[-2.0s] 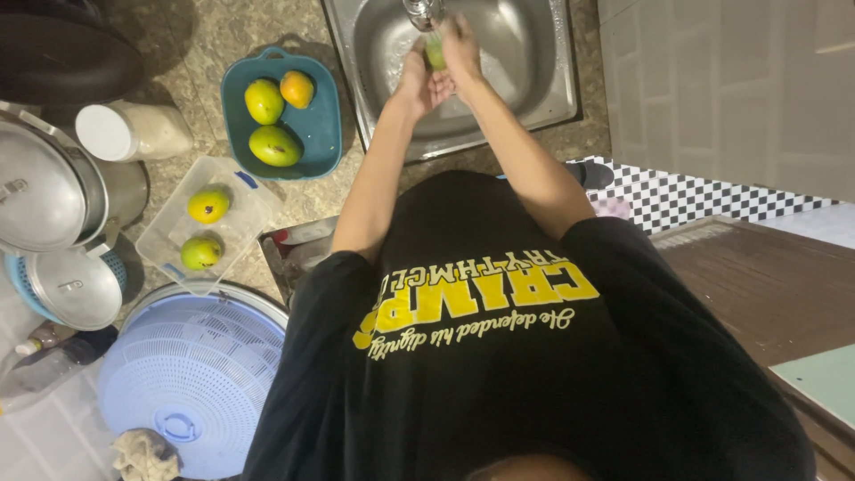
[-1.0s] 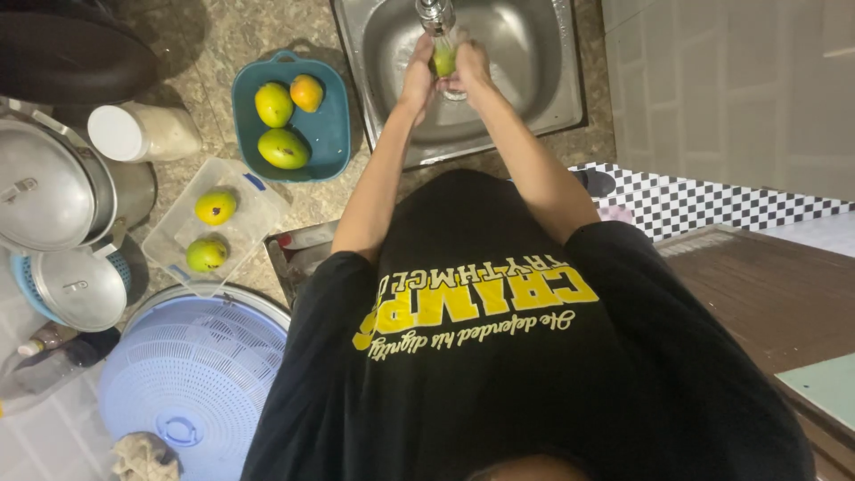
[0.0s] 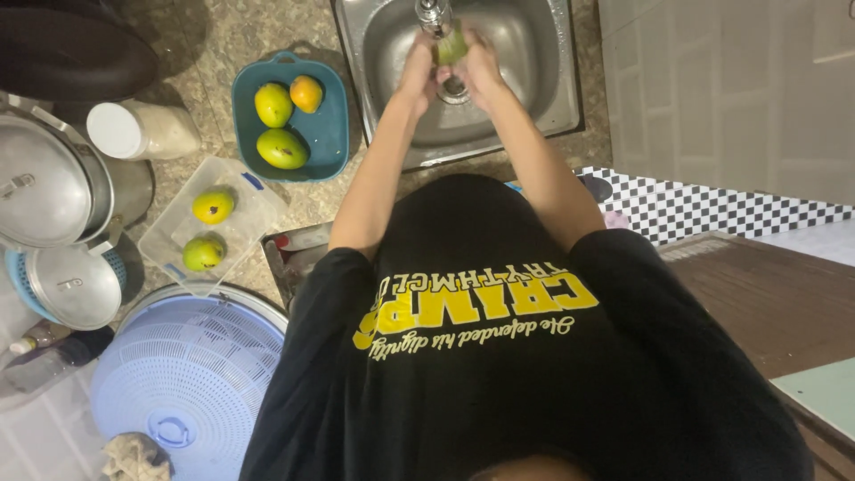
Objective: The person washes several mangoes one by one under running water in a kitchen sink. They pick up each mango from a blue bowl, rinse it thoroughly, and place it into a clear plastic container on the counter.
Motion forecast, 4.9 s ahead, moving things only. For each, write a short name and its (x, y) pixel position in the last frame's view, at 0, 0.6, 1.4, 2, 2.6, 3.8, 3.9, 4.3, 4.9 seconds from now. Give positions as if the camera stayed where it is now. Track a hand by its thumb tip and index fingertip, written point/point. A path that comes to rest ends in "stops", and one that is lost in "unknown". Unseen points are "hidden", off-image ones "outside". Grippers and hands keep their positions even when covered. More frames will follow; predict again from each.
small green mango: (452, 47) (433, 45) (421, 58) (405, 111) (297, 184) (255, 238) stops
small orange-yellow mango: (306, 94) (306, 94) (306, 94) (306, 94) (306, 94) (310, 112) (311, 116) (323, 123) (455, 70)
left hand: (438, 32)/(443, 31) (418, 39)/(437, 34) (434, 72)/(409, 42) (401, 128)/(385, 110) (245, 245)/(221, 229) (275, 221)/(279, 210) (277, 218)/(281, 207) (331, 184)/(335, 173) (457, 66)/(441, 67)
right hand: (468, 22)/(450, 21) (439, 26)/(455, 13) (439, 45)/(436, 37) (465, 128)/(460, 122) (261, 233)/(250, 189) (321, 113)/(289, 102) (312, 108)/(289, 100) (317, 149)/(312, 110) (467, 45)/(448, 55)

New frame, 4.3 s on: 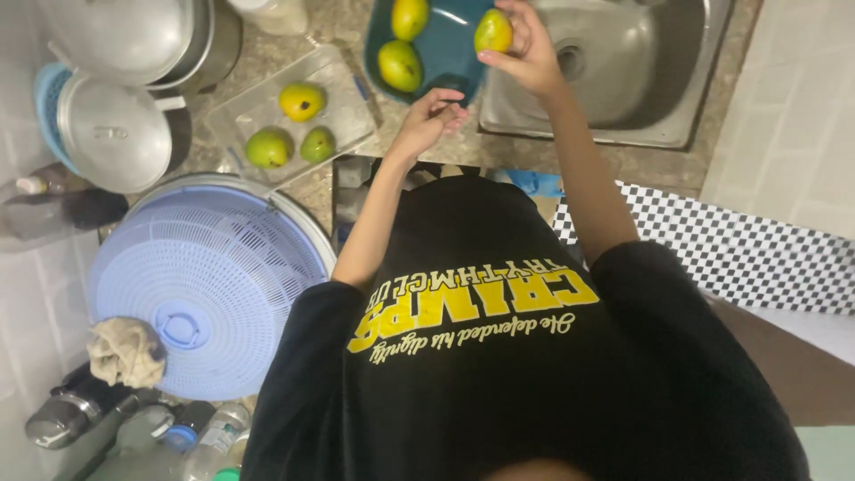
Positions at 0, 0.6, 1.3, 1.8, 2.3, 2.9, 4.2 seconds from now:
small orange-yellow mango: (493, 33) (608, 37) (610, 29) (621, 23) (633, 20) (619, 34) (632, 39)
left hand: (458, 105)/(463, 96) (622, 30)/(591, 29) (615, 22)/(601, 11) (621, 17)/outside (647, 8)/(626, 12) (634, 50)/(630, 13) (634, 55)/(635, 23)
right hand: (484, 56)/(497, 13) (636, 14)/(607, 19) (626, 7)/(605, 6) outside outside/(621, 11) (633, 10)/(637, 4) (648, 12)/(623, 17)

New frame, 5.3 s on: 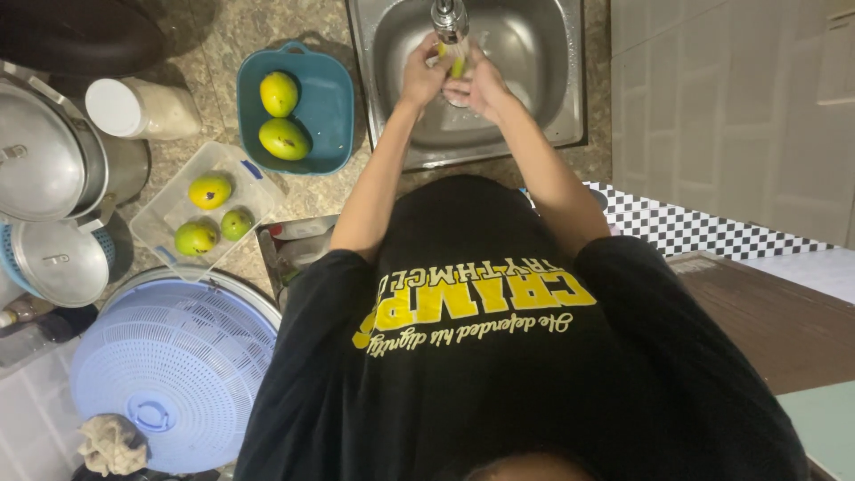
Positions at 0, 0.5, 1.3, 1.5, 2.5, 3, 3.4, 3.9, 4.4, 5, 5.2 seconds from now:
small orange-yellow mango: (453, 59) (453, 58) (464, 55) (458, 59) (471, 58) (465, 55) (458, 69) (463, 52) (451, 64) (464, 59) (455, 67)
left hand: (452, 54)/(449, 35) (439, 55)/(442, 39) (452, 47)/(449, 31) (446, 46)/(445, 45) (460, 47)/(461, 52) (449, 40)/(472, 68) (444, 34)/(462, 49) (446, 43)/(442, 16) (454, 52)/(455, 55) (446, 54)/(439, 34) (445, 52)/(446, 34)
right hand: (473, 41)/(457, 48) (466, 31)/(452, 35) (474, 36)/(460, 41) (454, 30)/(448, 35) (482, 16)/(469, 23) (472, 21)/(449, 37) (455, 35)/(449, 33) (472, 25)/(444, 50) (469, 42)/(473, 27) (465, 32)/(453, 35) (450, 41)/(452, 28)

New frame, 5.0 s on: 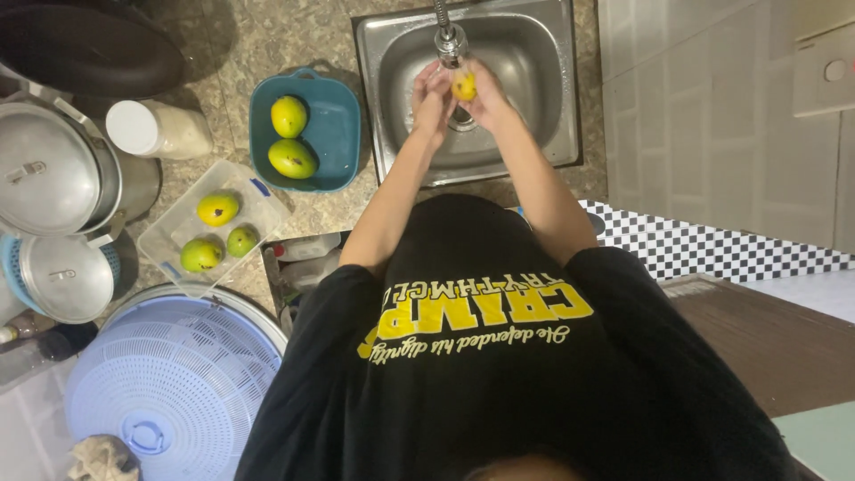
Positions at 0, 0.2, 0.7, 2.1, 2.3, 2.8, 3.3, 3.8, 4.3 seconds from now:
small orange-yellow mango: (464, 86) (455, 93) (445, 86) (453, 92) (460, 90) (458, 86) (447, 99) (431, 134) (385, 179)
left hand: (447, 80)/(440, 63) (446, 79)/(447, 63) (459, 100)/(436, 61) (462, 98)/(446, 70) (472, 105)/(449, 64) (468, 92)/(455, 69) (460, 103)/(446, 85) (448, 138)/(427, 126) (357, 190)/(348, 171)
right hand: (465, 61)/(453, 63) (450, 69)/(453, 57) (465, 65)/(448, 78) (456, 74)/(453, 72) (479, 53)/(451, 67) (468, 76)/(442, 84) (457, 90)/(459, 88) (488, 127)/(488, 117) (368, 179)/(368, 169)

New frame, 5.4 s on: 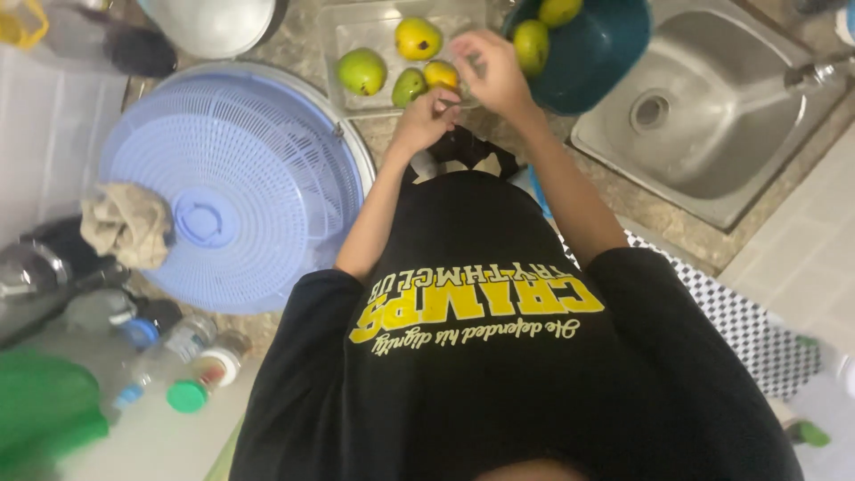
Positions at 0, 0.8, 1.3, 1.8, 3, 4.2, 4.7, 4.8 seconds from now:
large green-yellow mango: (530, 47) (569, 60) (686, 120) (737, 104) (727, 98) (723, 96) (738, 102) (733, 104)
left hand: (455, 110)/(457, 102) (544, 77)/(535, 58) (691, 105)/(681, 90) (721, 84)/(730, 105) (756, 73)/(758, 107) (736, 71)/(747, 56) (742, 81)/(728, 89) (728, 82)/(716, 92)
right hand: (463, 60)/(457, 45) (563, 68)/(581, 41) (726, 118)/(709, 107) (757, 110)/(757, 94) (752, 83)/(744, 75) (763, 78)/(743, 80) (776, 84)/(755, 88) (772, 86)/(763, 92)

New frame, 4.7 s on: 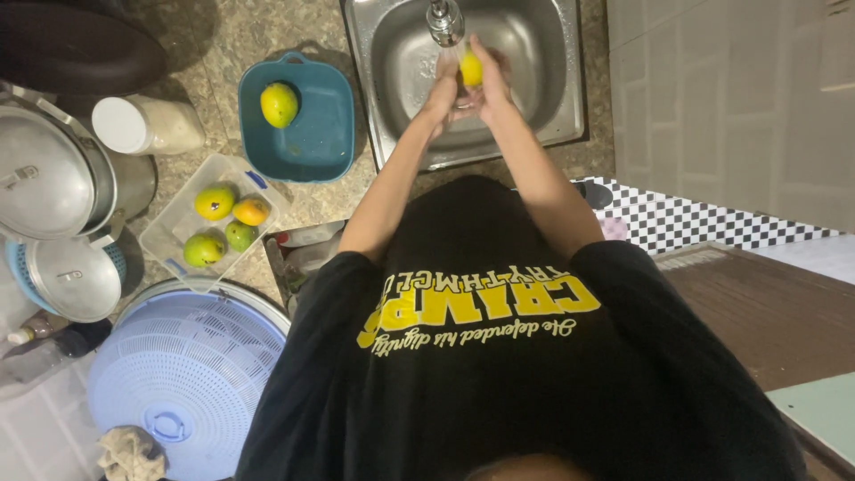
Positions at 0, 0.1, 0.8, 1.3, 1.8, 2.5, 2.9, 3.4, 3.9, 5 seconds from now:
large green-yellow mango: (470, 68) (471, 70) (450, 68) (455, 79) (459, 73) (468, 59) (471, 73) (476, 68) (455, 63) (451, 59)
left hand: (450, 58)/(461, 60) (448, 62)/(460, 66) (462, 73)/(456, 47) (443, 63)/(442, 58) (440, 56)/(448, 45) (441, 48)/(458, 53) (467, 60)/(465, 49) (464, 58)/(466, 61) (467, 80)/(443, 44) (458, 56)/(444, 38)
right hand: (473, 41)/(474, 47) (472, 44)/(481, 45) (464, 42)/(457, 55) (470, 46)/(469, 33) (471, 46)/(466, 46) (461, 63)/(471, 34) (478, 35)/(464, 44) (484, 36)/(478, 36) (474, 39)/(458, 51) (470, 32)/(449, 54)

